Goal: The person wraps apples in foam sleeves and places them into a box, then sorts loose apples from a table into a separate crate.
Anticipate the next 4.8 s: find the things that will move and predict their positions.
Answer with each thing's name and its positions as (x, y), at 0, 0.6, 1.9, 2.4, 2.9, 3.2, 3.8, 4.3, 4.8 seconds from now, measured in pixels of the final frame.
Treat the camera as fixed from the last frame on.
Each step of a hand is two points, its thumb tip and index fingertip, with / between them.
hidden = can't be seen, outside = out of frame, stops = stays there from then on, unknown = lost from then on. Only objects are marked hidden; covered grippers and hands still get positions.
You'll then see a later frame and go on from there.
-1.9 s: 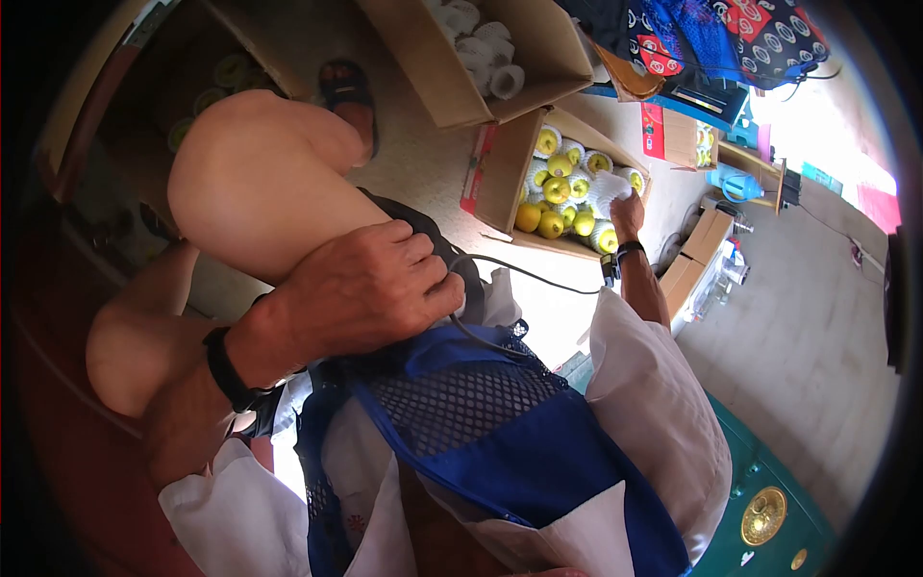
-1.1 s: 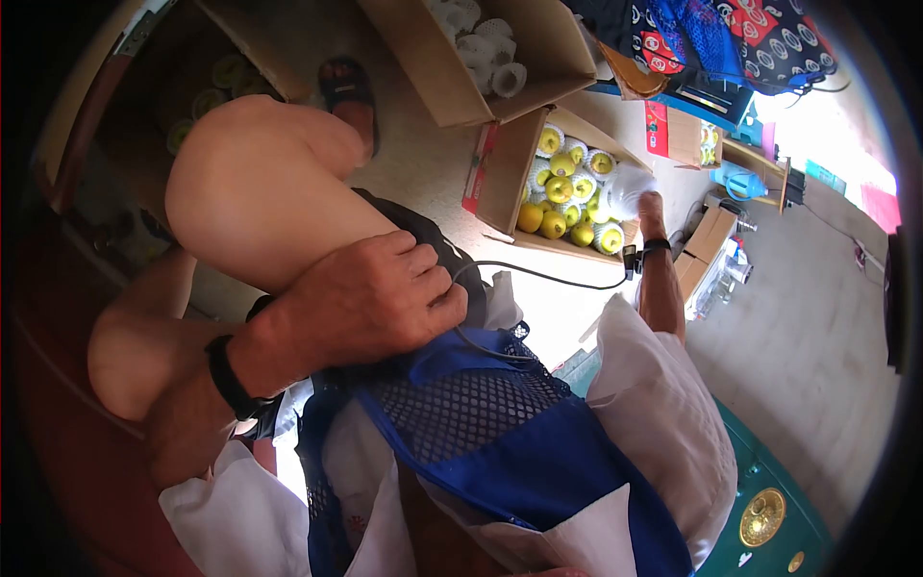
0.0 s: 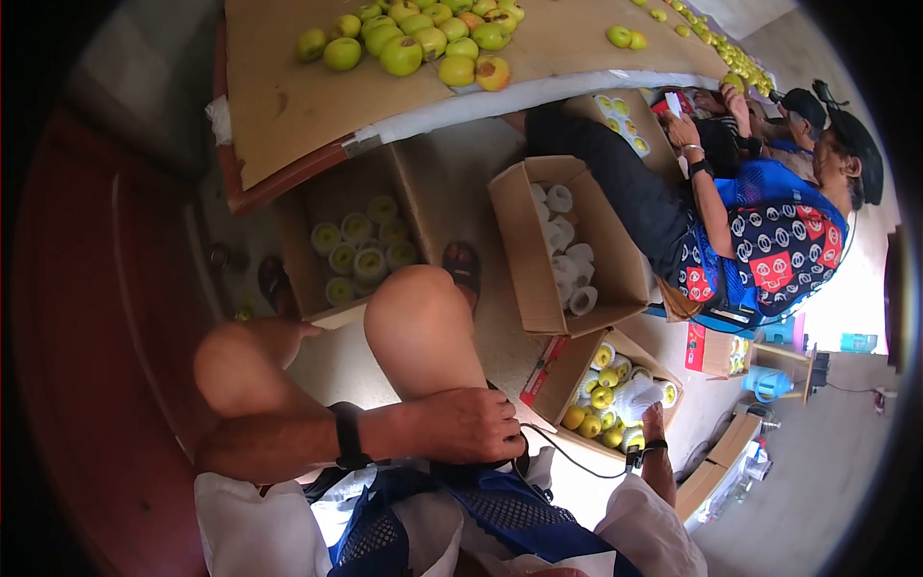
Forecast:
bunch of white foam sleeves: (637, 398) (660, 386) (685, 340) (559, 207) hidden hidden hidden hidden hidden
left hand: (499, 444)/(504, 439) (513, 445)/(523, 439) (513, 446)/(521, 438) (508, 440)/(513, 433) (501, 443)/(510, 435) (503, 443)/(506, 435) (504, 443)/(509, 436) (499, 445)/(505, 440) (496, 444)/(511, 435)
right hand: (646, 407)/(654, 402) (667, 395)/(675, 389) (678, 331)/(698, 325) (602, 264)/(612, 249) (623, 372)/(632, 378) (595, 376)/(612, 366) (594, 370)/(611, 360) (611, 365)/(615, 366) (644, 383)/(643, 381)

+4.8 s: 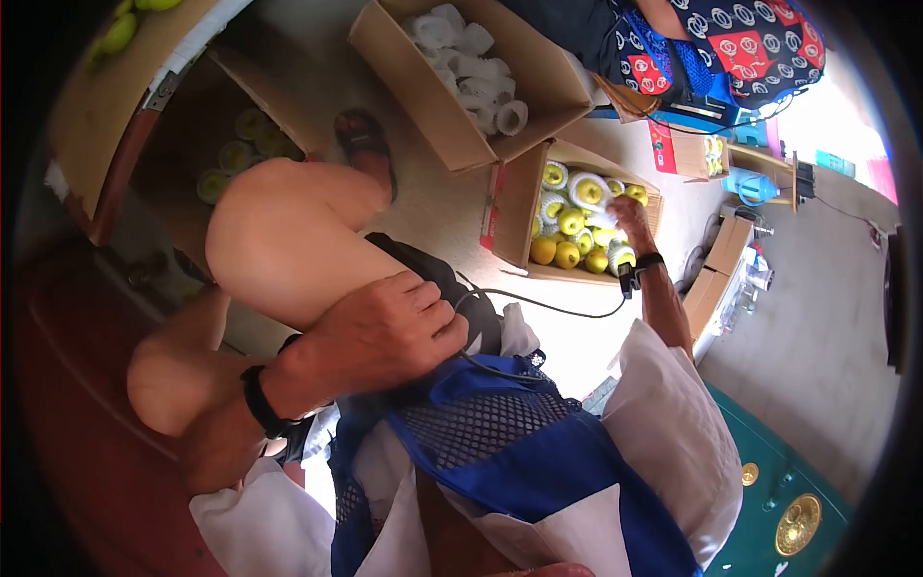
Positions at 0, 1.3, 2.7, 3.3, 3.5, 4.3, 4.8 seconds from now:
bunch of white foam sleeves: (594, 196) (620, 198) (633, 227) (624, 242) (626, 245) (647, 226) (660, 211)
left hand: (430, 338)/(444, 320) (434, 334)/(450, 315) (445, 332)/(466, 316) (444, 332)/(462, 317) (446, 332)/(462, 317) (454, 329)/(471, 313) (462, 324)/(466, 314)
right hand: (615, 195)/(613, 194) (622, 199)/(620, 199) (635, 228)/(635, 231) (627, 241)/(633, 243) (634, 246)/(637, 249) (650, 229)/(641, 227) (661, 206)/(653, 198)

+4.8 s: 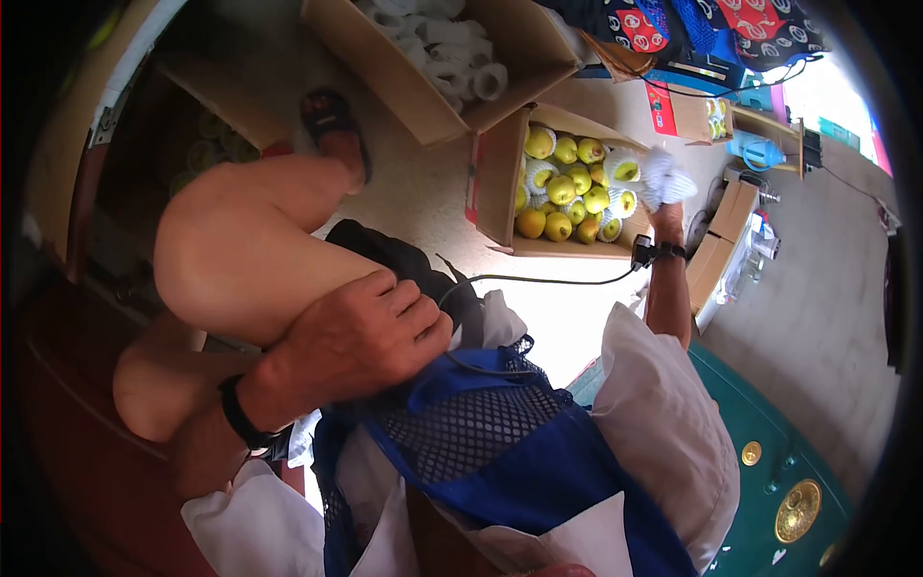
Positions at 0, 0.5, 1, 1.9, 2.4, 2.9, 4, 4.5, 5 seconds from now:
bunch of white foam sleeves: (659, 179) (637, 188) (627, 188) (642, 195) (612, 90) (505, 46) hidden hidden hidden
left hand: (419, 334)/(423, 323) (420, 334)/(427, 320) (417, 335)/(424, 322) (408, 343)/(427, 324) (403, 344)/(420, 326) stops
right hand: (661, 174)/(651, 164) (632, 187)/(637, 184) (627, 191)/(635, 193) (639, 212)/(644, 195) (597, 114)/(604, 85) (528, 42)/(535, 14) (543, 176)/(545, 175) (561, 175)/(568, 175) (553, 161)/(548, 156)

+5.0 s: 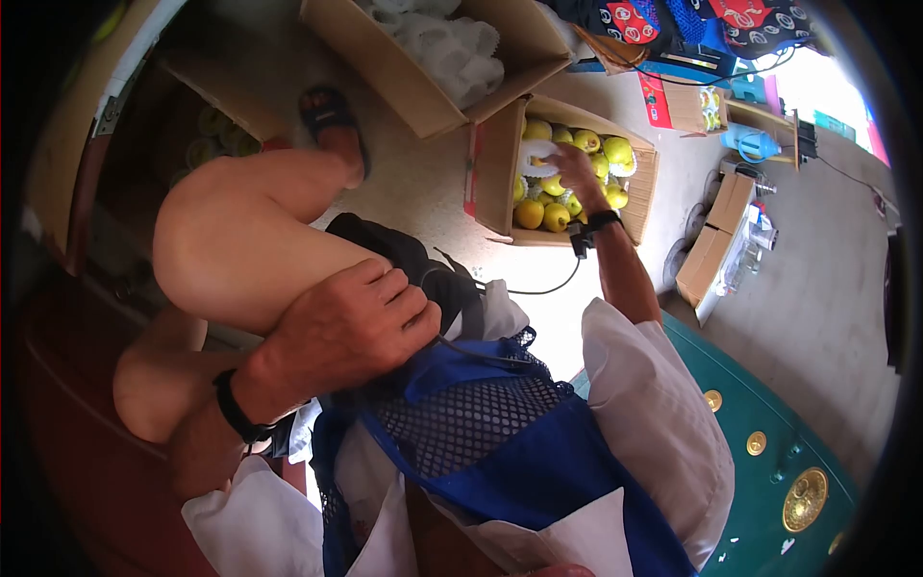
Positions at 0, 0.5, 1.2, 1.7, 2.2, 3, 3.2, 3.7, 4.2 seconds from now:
bunch of white foam sleeves: (538, 157) (527, 163) (556, 168) (478, 35) hidden hidden hidden hidden hidden
pair of yellow-green apples: hidden hidden hidden hidden hidden hidden (531, 148) (561, 138) outside
left hand: (401, 327)/(418, 306) (400, 326)/(413, 308) (392, 325)/(407, 307) (394, 324)/(409, 305) (390, 327)/(408, 309) (385, 323)/(403, 302) (383, 322)/(399, 302) (370, 316)/(385, 295) (335, 287)/(338, 266)
right hand: (550, 151)/(545, 147) (523, 155)/(520, 159) (583, 162)/(569, 159) (521, 31)/(507, 28) (529, 150)/(548, 130) (513, 140)/(536, 121) (515, 141)/(534, 130) (552, 134)/(564, 122) unknown

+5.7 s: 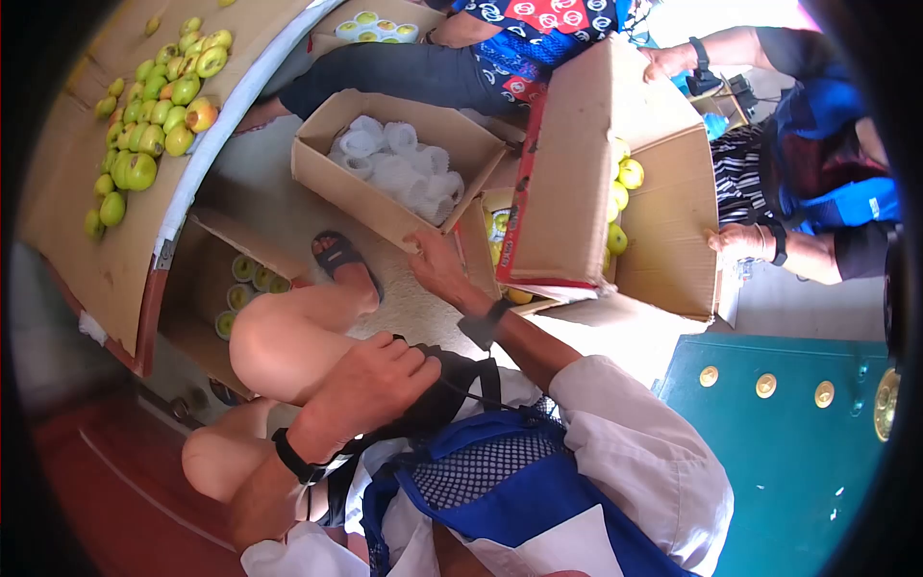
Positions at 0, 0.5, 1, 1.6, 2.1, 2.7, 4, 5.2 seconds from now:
red-sided cardboard box of loose apples: (606, 188) (606, 188) (542, 199) (528, 179) (544, 170) (528, 174) (475, 201) (409, 208)
handful of green apples: hidden hidden hidden hidden hidden (542, 171) (482, 132) hidden
left hand: (415, 382)/(424, 369) (457, 300)/(407, 223) (404, 237)/(348, 198) (358, 172)/(335, 144) (365, 162)/(339, 138) (368, 163)/(346, 137) (366, 171)/(337, 144) (363, 174)/(336, 148)
right hand: (411, 252)/(411, 238) (556, 326)/(547, 317) (544, 250)/(542, 236) (516, 256)/(520, 239) (546, 254)/(540, 255) (546, 181)/(536, 174) (491, 154)/(440, 98) (191, 22)/(196, 7)

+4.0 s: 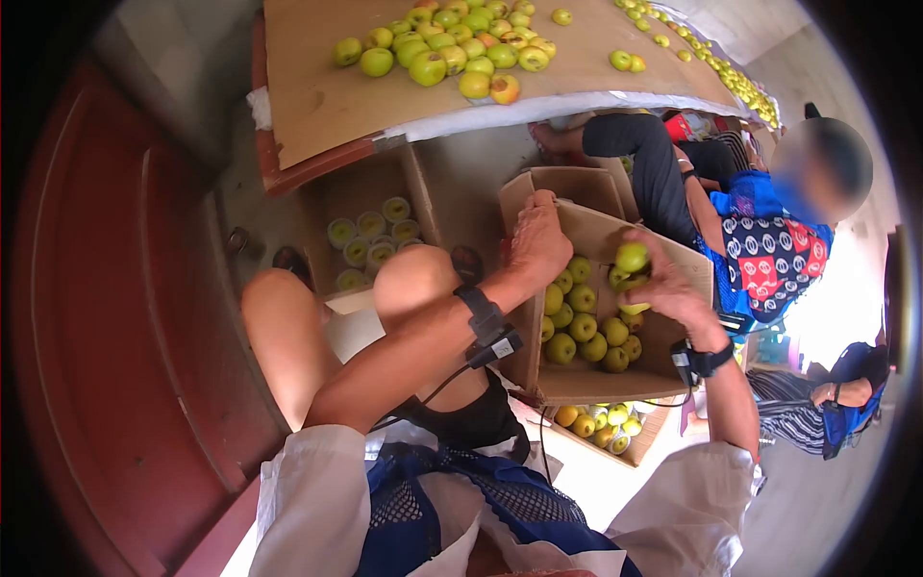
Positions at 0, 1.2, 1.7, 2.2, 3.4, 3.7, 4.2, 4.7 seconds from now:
red-sided cardboard box of loose apples: (598, 306) (570, 275) (607, 306) (610, 303) (554, 279) (523, 276) (559, 287) (590, 303)
handful of green apples: hidden hidden (586, 279) (576, 278) (464, 52) (424, 18) hidden hidden
right hand: (624, 292)/(626, 232) (531, 22)/(539, 13) (607, 285)/(590, 259) (573, 294)/(573, 248) (450, 62)/(451, 25) (417, 22)/outside (486, 21)/(481, 4) (580, 286)/(569, 261)

